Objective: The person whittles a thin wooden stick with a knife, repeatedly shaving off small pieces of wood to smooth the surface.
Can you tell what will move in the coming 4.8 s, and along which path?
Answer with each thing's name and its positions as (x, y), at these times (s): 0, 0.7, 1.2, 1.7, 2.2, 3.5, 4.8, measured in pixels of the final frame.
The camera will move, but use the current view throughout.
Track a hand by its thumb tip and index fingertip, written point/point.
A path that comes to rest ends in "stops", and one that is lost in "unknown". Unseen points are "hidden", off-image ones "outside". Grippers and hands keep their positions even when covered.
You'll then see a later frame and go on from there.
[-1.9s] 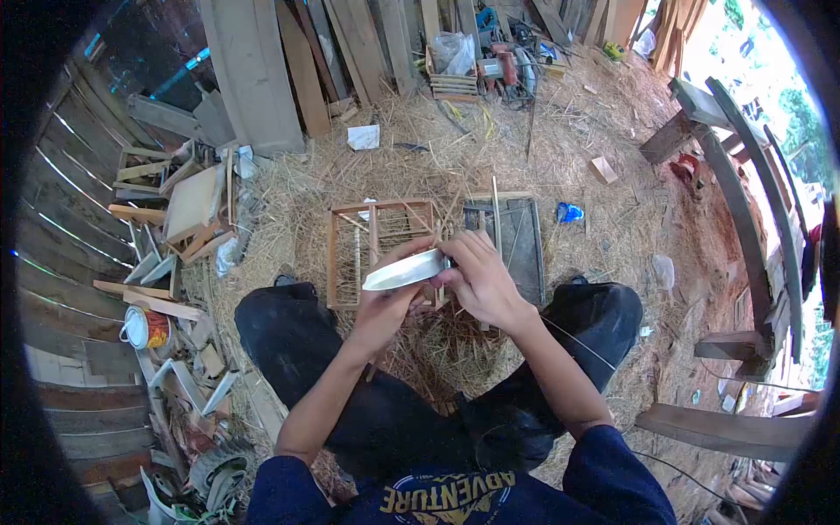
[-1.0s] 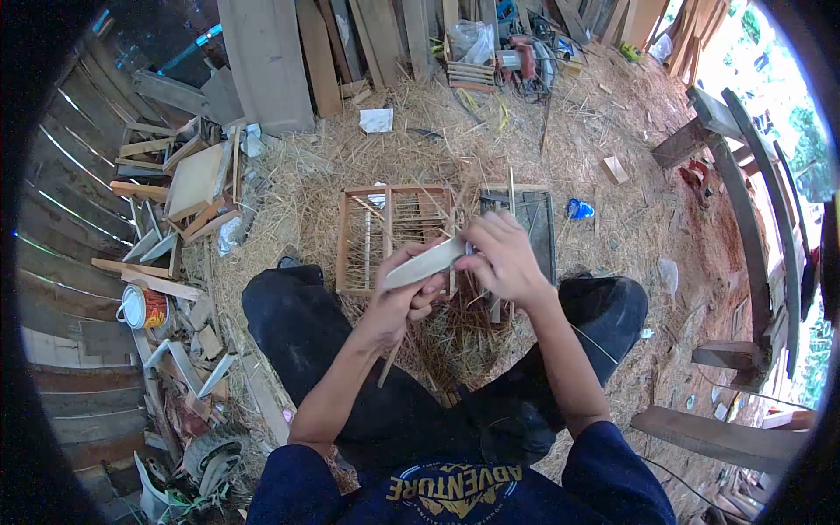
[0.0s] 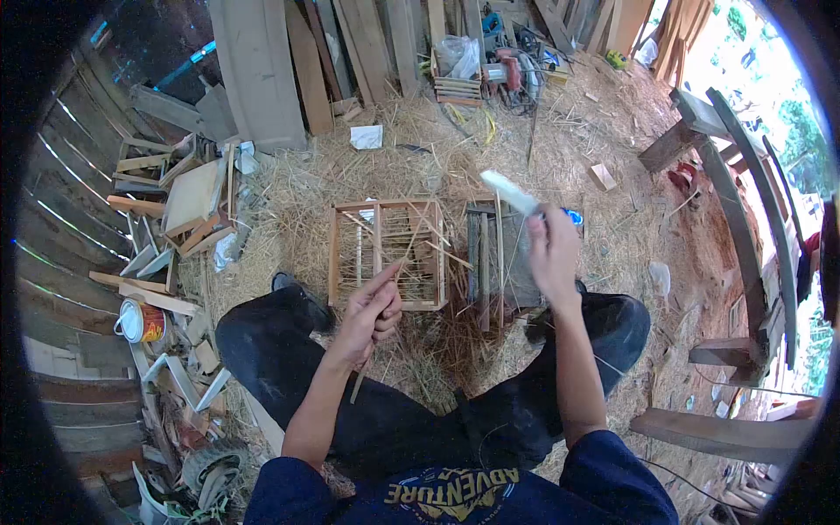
knife with a broad steel blade: (521, 201) (412, 293) (523, 181) (441, 255) (426, 281) (426, 270) (517, 204)
thin wooden stick: (395, 285) (410, 298) (432, 304) (409, 289) (422, 294) stops
left hand: (392, 287)/(402, 261) (409, 295)/(416, 268) (420, 317)/(436, 291) (403, 285)/(413, 260) (419, 285)/(431, 261) (419, 286)/(429, 285) (418, 296)/(427, 271)
right hand: (536, 213)/(539, 215) (428, 302)/(439, 278) (531, 202)/(535, 207) (461, 266)/(468, 253) (448, 291)/(456, 270) (441, 284)/(450, 266) (528, 220)/(536, 222)

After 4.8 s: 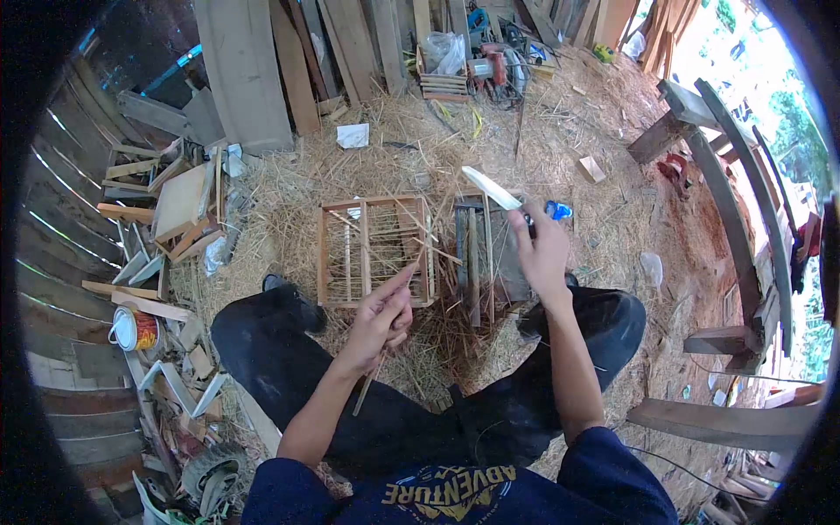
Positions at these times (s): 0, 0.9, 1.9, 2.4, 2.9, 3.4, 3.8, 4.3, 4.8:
knife with a broad steel blade: (503, 197) (473, 208) (405, 290) (486, 222) (416, 290) (461, 249) (415, 296) (438, 259) (435, 272)
thin wooden stick: (409, 285) (435, 269) (397, 323) (400, 317) (401, 332) (393, 328) (400, 334) (393, 333) (392, 334)
left hand: (405, 292)/(413, 267) (429, 289)/(433, 268) (401, 295)/(412, 275) (403, 294)/(410, 269) (409, 301)/(419, 280) (395, 286)/(405, 266) (402, 293)/(414, 271) (395, 290)/(404, 274) (392, 292)/(399, 271)
right hand: (515, 213)/(523, 215) (449, 236)/(448, 234) (424, 299)/(430, 270) (496, 237)/(501, 229) (433, 300)/(440, 272) (473, 262)/(484, 255) (432, 307)/(442, 279) (452, 268)/(462, 257) (445, 287)/(464, 263)

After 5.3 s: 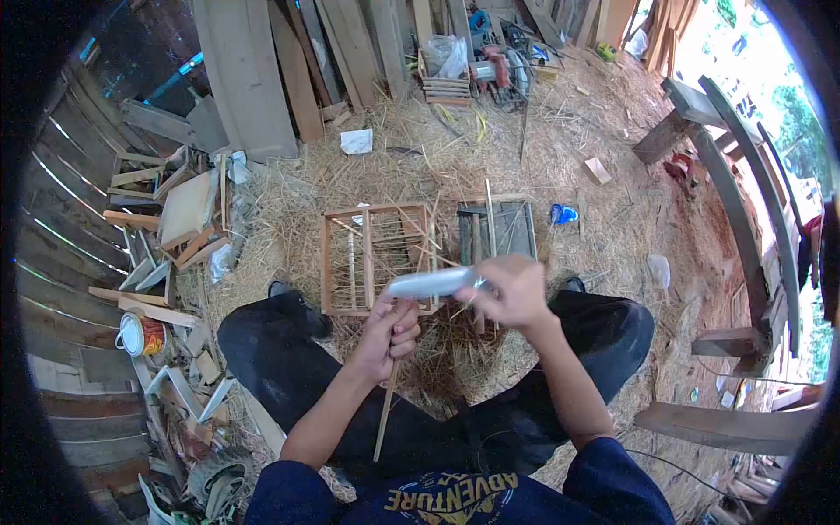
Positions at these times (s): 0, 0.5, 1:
knife with a broad steel blade: (448, 281) (436, 274) (419, 296)
right hand: (459, 294)/(481, 280) (451, 284)/(468, 271) (434, 305)/(448, 284)

